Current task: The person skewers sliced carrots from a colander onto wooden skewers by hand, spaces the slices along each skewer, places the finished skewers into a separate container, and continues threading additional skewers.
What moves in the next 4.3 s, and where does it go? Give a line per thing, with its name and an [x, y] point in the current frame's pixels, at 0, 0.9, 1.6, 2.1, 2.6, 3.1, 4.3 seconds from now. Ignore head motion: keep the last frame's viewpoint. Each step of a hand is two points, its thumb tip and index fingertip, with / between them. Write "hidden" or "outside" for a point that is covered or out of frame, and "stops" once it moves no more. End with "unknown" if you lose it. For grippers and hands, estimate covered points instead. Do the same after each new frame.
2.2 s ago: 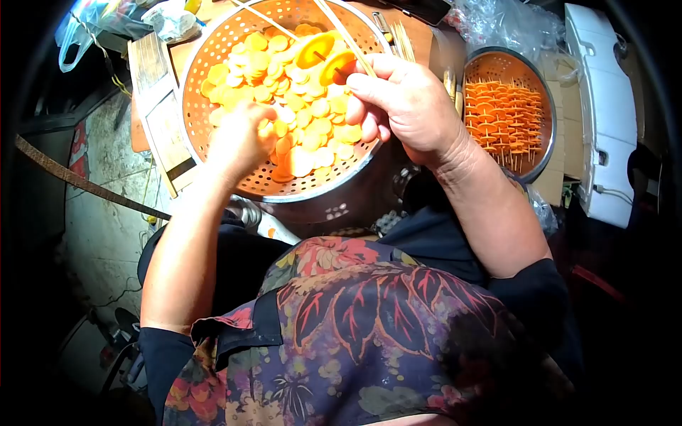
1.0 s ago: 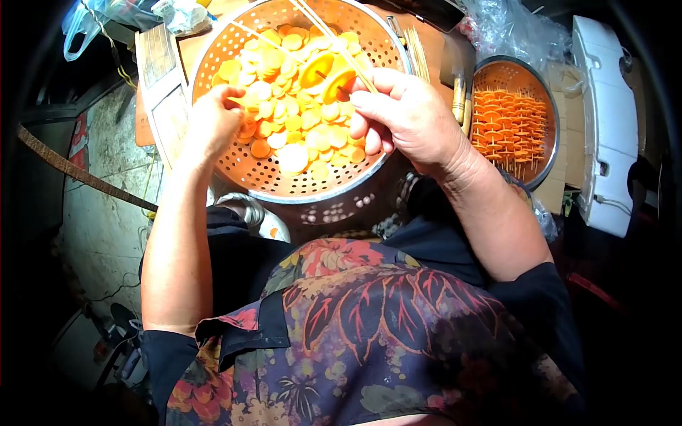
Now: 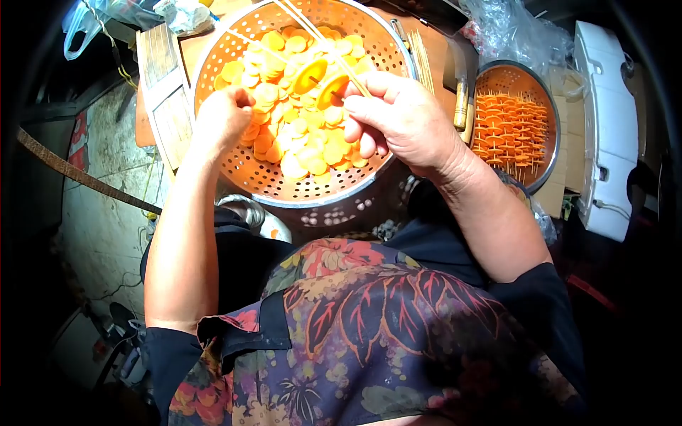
wooden skewer with carrot slices: [303, 71] [301, 68] [283, 85] [273, 95] [285, 84] [290, 70] [304, 66]
pair of bare wooden skewers: [325, 45] [320, 42] [297, 52] [281, 57] [295, 45] [306, 33] [327, 41]
round carrot slice: hidden [277, 100] [213, 52] [188, 58] [247, 58] [278, 64] [288, 57]
left hand: [250, 111]/[252, 107] [274, 98]/[269, 91] [208, 59]/[207, 58] [185, 65]/[188, 63] [243, 69]/[240, 61] [259, 77]/[259, 62] [279, 91]/[279, 94]
right hand: [351, 100]/[342, 110] [345, 93]/[339, 105] [336, 107]/[331, 117] [325, 116]/[319, 122] [331, 108]/[325, 115] [336, 93]/[329, 102] [350, 93]/[343, 104]

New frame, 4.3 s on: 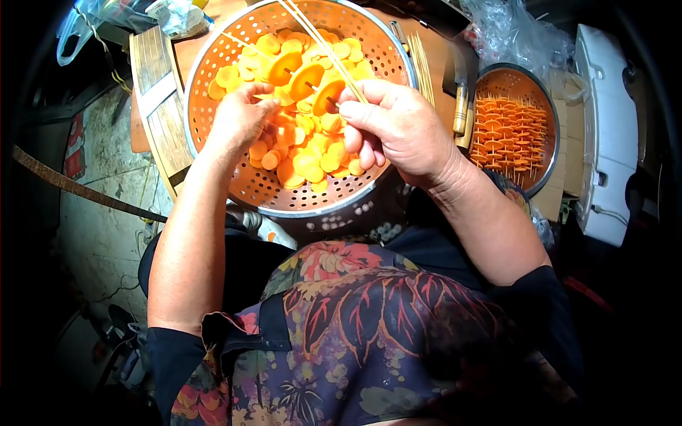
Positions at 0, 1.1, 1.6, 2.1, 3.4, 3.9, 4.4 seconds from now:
wooden skewer with carrot slices: [300, 77] [288, 96] [281, 101] [286, 86] [295, 78] [299, 71] [293, 78]
pair of bare wooden skewers: [324, 49] [301, 58] [293, 62] [302, 47] [309, 41] [315, 33] [308, 42]
round carrot slice: [283, 67] [275, 89] [268, 96] [272, 75] [279, 66] [282, 55] [281, 68]
round carrot slice: hidden [200, 58] [194, 60] [260, 64] [266, 58] [268, 46] [264, 53]
left hand: [275, 98]/[275, 101] [199, 63]/[198, 55] [190, 68]/[191, 61] [251, 74]/[248, 64] [303, 95]/[300, 81] [284, 90]/[282, 71] [272, 82]/[268, 69]
right hand: [348, 105]/[341, 116] [343, 125]/[332, 129] [334, 128]/[327, 132] [334, 116]/[328, 123] [337, 110]/[329, 114] [338, 102]/[329, 108] [335, 110]/[323, 113]

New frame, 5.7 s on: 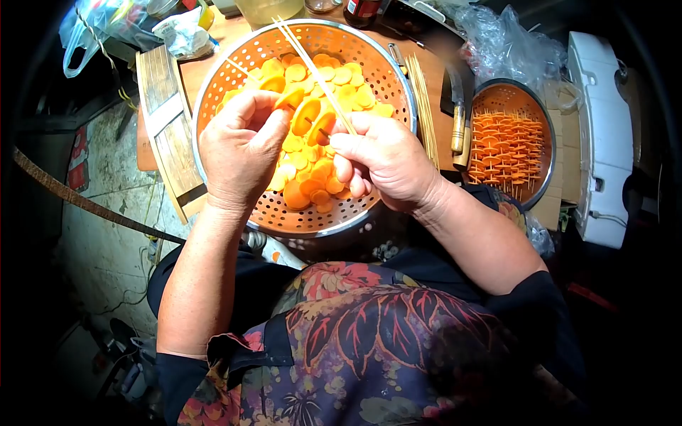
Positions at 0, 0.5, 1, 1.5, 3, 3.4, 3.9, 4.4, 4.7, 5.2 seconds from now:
wooden skewer with carrot slices: [297, 109] [302, 103] [297, 110] [309, 96] [286, 130] [293, 114] [300, 97] [301, 104] [302, 105] [299, 113]
pair of bare wooden skewers: [315, 75] [323, 69] [318, 76] [338, 74] [300, 96] [313, 82] [326, 69] [327, 76] [327, 78] [322, 84]
round carrot slice: [289, 100] [295, 98] [292, 106] [303, 90] [287, 130] [294, 114] [300, 97] [301, 104] [302, 105] [299, 113]
round carrot slice: [272, 86] [276, 78] [276, 91] [290, 79] [270, 122] [279, 105] [288, 84] [288, 94] [289, 95] [285, 104]
round carrot slice: hidden hidden hidden hidden [203, 83] [255, 84] [273, 73] [276, 84] [276, 84] [272, 95]
left hand: [282, 111]/[279, 105] [265, 100]/[263, 90] [271, 103]/[270, 88] [241, 103]/[243, 89] [197, 89]/[197, 85] [244, 94]/[243, 85] [230, 90]/[233, 79] [256, 129]/[246, 121] [259, 133]/[248, 122] [246, 127]/[241, 120]
right hand: [338, 135]/[331, 145] [341, 128]/[333, 137] [343, 137]/[334, 148] [345, 123]/[337, 135] [339, 158]/[332, 165] [343, 148]/[337, 156] [347, 127]/[338, 138] [347, 134]/[342, 144] [351, 139]/[340, 147] [347, 145]/[339, 154]

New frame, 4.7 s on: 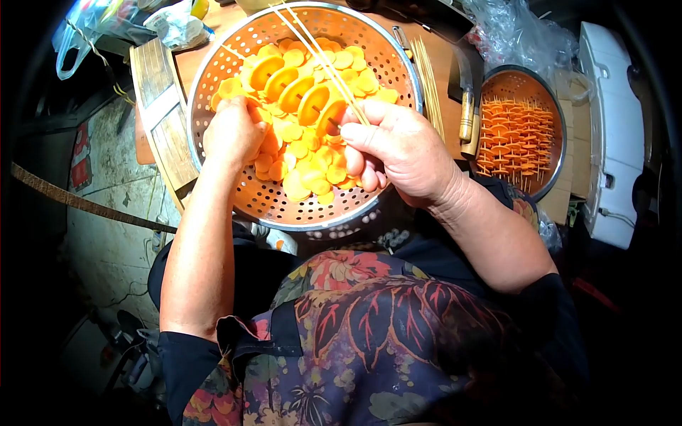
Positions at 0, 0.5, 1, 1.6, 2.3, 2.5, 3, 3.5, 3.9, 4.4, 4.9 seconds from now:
wooden skewer with carrot slices: [296, 94] [292, 102] [281, 117] [277, 123] [282, 108] [284, 96] [289, 97] [296, 93] [294, 96] [296, 96] [299, 98]
pair of bare wooden skewers: [323, 63] [317, 70] [300, 83] [293, 87] [304, 73] [311, 65] [318, 66] [328, 64] [325, 66] [329, 68] [332, 68]
round carrot slice: [296, 94] [292, 102] [283, 118] [280, 124] [284, 109] [288, 98] [293, 100] [300, 96] [298, 99] [301, 99] [303, 101]
round carrot slice: [281, 83] [278, 93] [266, 110] [263, 116] [268, 100] [273, 88] [278, 87] [286, 84] [283, 88] [286, 89] [289, 91]
round carrot slice: [266, 72] [263, 84] [251, 104] [246, 108] [252, 89] [257, 77] [264, 77] [271, 75] [268, 78] [271, 79] [273, 81]
round carrot slice: hidden [243, 112] [207, 78] [201, 77] [242, 76] [246, 69] [253, 69] [260, 66] [258, 70] [261, 72] [263, 74]
left hand: [256, 122]/[245, 111] [242, 116]/[238, 109] [201, 85]/[203, 79] [197, 85]/[199, 80] [230, 89]/[234, 77] [222, 84]/[223, 76] [256, 125]/[248, 111] [258, 104]/[256, 100] [259, 130]/[257, 134] [279, 122]/[268, 111] [278, 119]/[271, 118]
right hand: [350, 130]/[339, 137] [345, 136]/[337, 145] [335, 147]/[331, 152] [333, 153]/[327, 160] [334, 140]/[329, 145] [339, 132]/[333, 140] [345, 131]/[336, 140] [354, 129]/[343, 138] [351, 131]/[341, 140] [354, 131]/[344, 140] [357, 133]/[347, 142]

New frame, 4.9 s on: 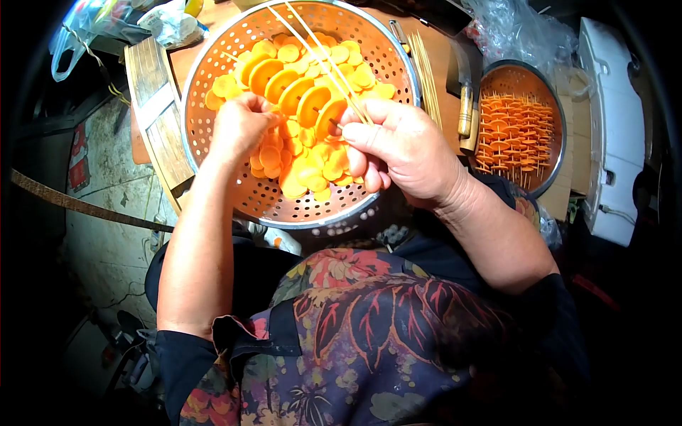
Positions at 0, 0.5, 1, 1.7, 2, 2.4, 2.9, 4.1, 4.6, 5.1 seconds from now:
wooden skewer with carrot slices: [292, 93] [289, 106] [274, 109] [278, 93] [279, 97] [283, 100] [273, 124] [271, 113] [279, 75] [304, 58]
pair of bare wooden skewers: [325, 62] [334, 83] [316, 82] [315, 69] [316, 72] [319, 75] [296, 87] [293, 80] [320, 49] [347, 39]
round carrot slice: [296, 96] [293, 109] [277, 111] [282, 96] [283, 100] [286, 102] [277, 125] [277, 116] [284, 78] [310, 62]
round carrot slice: [281, 86] [276, 99] [261, 102] [267, 87] [268, 90] [271, 93] [261, 119] [260, 106] [268, 65] [295, 50]
round carrot slice: [265, 77] [260, 92] [244, 96] [252, 80] [253, 85] [256, 87] [246, 112] [243, 99] [253, 54] [279, 39]
round carrot slice: [255, 69] [248, 83] [232, 89] [240, 74] [241, 77] [245, 80] [233, 107] [230, 91] [239, 47] [267, 30]
round carrot slice: hidden hidden hidden hidden hidden hidden [215, 92] [222, 79] [227, 41] [256, 25]
left hand: [273, 116]/[265, 114] [302, 239]/[307, 231] [240, 155]/[242, 152] [241, 134]/[238, 127] [262, 139]/[253, 128] [258, 139]/[253, 133] [216, 97]/[217, 90] [208, 91]/[213, 77] [184, 83]/[190, 69] [255, 85]/[243, 57]
right hand: [352, 128]/[342, 137] [353, 143]/[343, 154] [336, 141]/[331, 155] [334, 122]/[331, 140] [337, 127]/[332, 143] [341, 133]/[333, 144] [335, 149]/[331, 165] [332, 148]/[328, 156] [340, 116]/[331, 126] [366, 99]/[351, 109]

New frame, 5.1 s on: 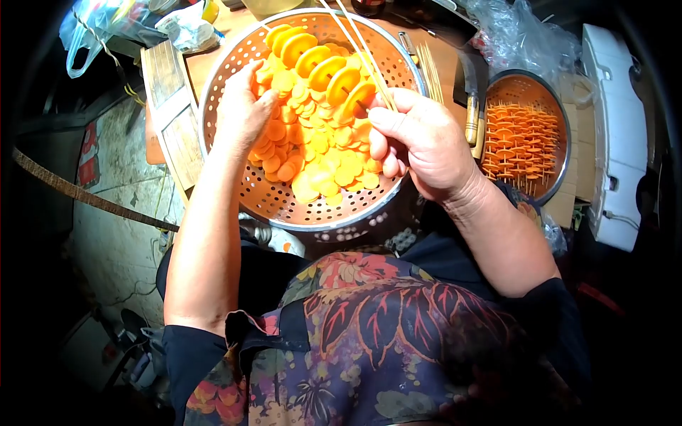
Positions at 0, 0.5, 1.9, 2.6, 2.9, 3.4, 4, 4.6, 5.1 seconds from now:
wooden skewer with carrot slices: [322, 68] [325, 80] [294, 119] [296, 115] [295, 115] [309, 94] [319, 94] [317, 93] [306, 120]
pair of bare wooden skewers: [361, 51] [364, 58] [320, 84] [323, 83] [321, 85] [343, 70] [354, 70] [354, 70] [331, 87]
round carrot slice: [327, 72] [328, 82] [301, 122] [305, 120] [303, 120] [314, 98] [324, 98] [321, 98] [312, 123]
round carrot slice: [313, 61] [314, 70] [284, 114] [289, 110] [287, 110] [299, 87] [309, 86] [307, 86] [296, 115]
round carrot slice: [298, 50] [300, 60] [266, 105] [271, 100] [270, 100] [283, 76] [294, 76] [292, 76] [280, 107]
round carrot slice: [288, 40] [289, 50] [252, 98] [258, 91] [257, 92] [272, 67] [282, 67] [281, 68] [268, 99]
round carrot slice: [277, 35] [280, 45] [241, 95] [248, 85] [247, 86] [262, 62] [273, 62] [272, 63] [258, 96]
round carrot slice: hidden [292, 125] [212, 75] [239, 74] [238, 74] [253, 56] [264, 56] [263, 56] [248, 90]
round carrot slice: hidden hidden hidden hidden hidden hidden hidden [331, 156] [234, 88]
left hand: [271, 92]/[260, 65] [296, 138]/[300, 121] [210, 81]/[207, 77] [227, 85]/[227, 79] [226, 85]/[228, 77] [255, 109]/[258, 104] [286, 161]/[284, 155] [328, 159]/[317, 154] [241, 94]/[238, 87]
right hand: [378, 108]/[365, 117] [382, 118]/[372, 129] [359, 149]/[358, 163] [357, 149]/[350, 154] [356, 153]/[350, 158] [365, 131]/[357, 139] [375, 132]/[367, 140] [374, 132]/[364, 139] [364, 148]/[357, 154]

